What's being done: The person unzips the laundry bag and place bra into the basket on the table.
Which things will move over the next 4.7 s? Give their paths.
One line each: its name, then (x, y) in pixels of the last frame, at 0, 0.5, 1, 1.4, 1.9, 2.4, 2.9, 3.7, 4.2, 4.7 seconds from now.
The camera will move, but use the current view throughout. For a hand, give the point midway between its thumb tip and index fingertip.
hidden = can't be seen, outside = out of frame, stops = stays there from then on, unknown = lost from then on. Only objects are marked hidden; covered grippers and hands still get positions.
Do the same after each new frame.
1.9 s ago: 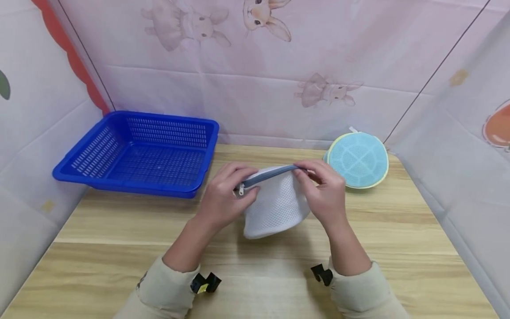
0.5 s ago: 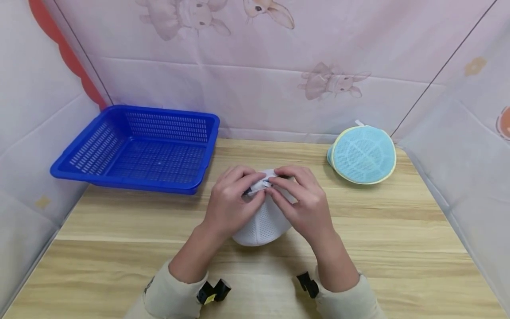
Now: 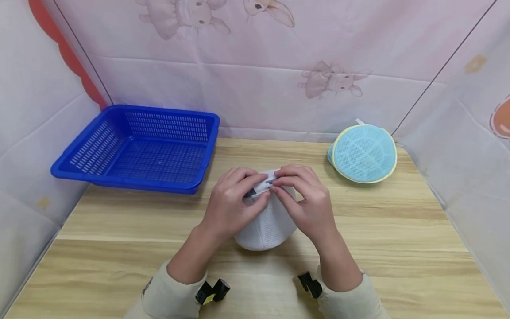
white mesh laundry bag with gray zipper: (266, 214) (269, 214) (269, 210) (270, 211) (271, 212) (273, 213) (275, 214) (281, 212) stops
left hand: (264, 185) (266, 187) (262, 184) (264, 184) (266, 185) (268, 184) (271, 187) (278, 194) (277, 191) (277, 190)
right hand: (269, 186) (269, 184) (267, 184) (268, 182) (270, 180) (273, 179) (277, 178) (288, 170) (294, 169) (286, 173)

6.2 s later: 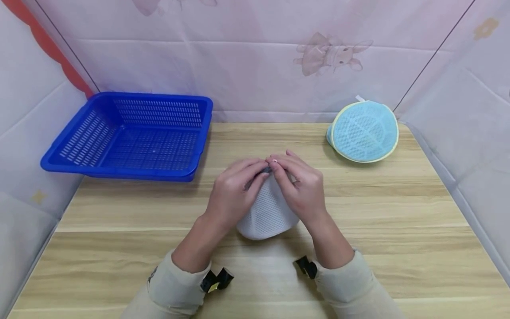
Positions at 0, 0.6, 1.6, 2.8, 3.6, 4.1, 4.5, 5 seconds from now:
white mesh laundry bag with gray zipper: (268, 204) (268, 203) (264, 194) (262, 198) (262, 192) (263, 194) (267, 200) (266, 200)
left hand: (264, 169) (261, 171) (259, 164) (260, 168) (251, 162) (257, 164) (271, 169) (268, 167)
right hand: (268, 163) (279, 163) (273, 162) (265, 168) (281, 157) (281, 158) (273, 165) (268, 166)

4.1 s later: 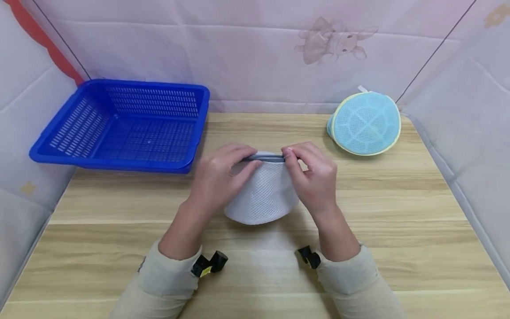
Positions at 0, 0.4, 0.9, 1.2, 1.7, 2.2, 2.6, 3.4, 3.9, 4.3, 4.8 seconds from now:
white mesh laundry bag with gray zipper: (262, 189) (266, 195) (265, 195) (263, 196) (260, 193) (257, 193) (267, 198) (270, 191) (263, 193) (266, 196) (265, 192)
left hand: (256, 158) (271, 163) (267, 160) (266, 161) (255, 159) (247, 157) (270, 161) (263, 163) (245, 167) (264, 169) (260, 165)
right hand: (281, 152) (272, 159) (267, 160) (265, 165) (274, 161) (276, 157) (273, 158) (272, 161) (267, 165) (264, 166) (270, 163)

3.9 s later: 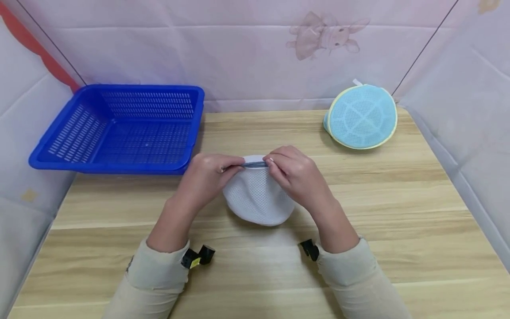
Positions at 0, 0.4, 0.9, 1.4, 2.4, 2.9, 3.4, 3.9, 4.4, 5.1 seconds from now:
left hand: (241, 165) (259, 167) (256, 163) (238, 155) (264, 160) (260, 160) (256, 159) (253, 158) (262, 160) (248, 158)
right hand: (262, 162) (259, 164) (265, 160) (273, 154) (265, 159) (266, 158) (269, 156) (269, 155) (265, 158) (271, 155)

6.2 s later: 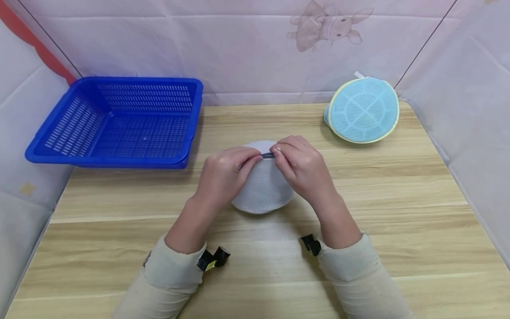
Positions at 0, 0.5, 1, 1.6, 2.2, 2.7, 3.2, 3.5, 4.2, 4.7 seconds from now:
white mesh laundry bag with gray zipper: (263, 178) (263, 175) (263, 176) (261, 174) (263, 177) (264, 175) (264, 179) (265, 179) (263, 179) (273, 175)
left hand: (257, 156) (255, 155) (262, 156) (252, 154) (263, 156) (252, 154) (263, 156) (262, 156) (252, 156) (259, 175)
right hand: (270, 151) (270, 150) (266, 153) (271, 150) (266, 153) (274, 149) (266, 153) (267, 152) (273, 148) (281, 151)

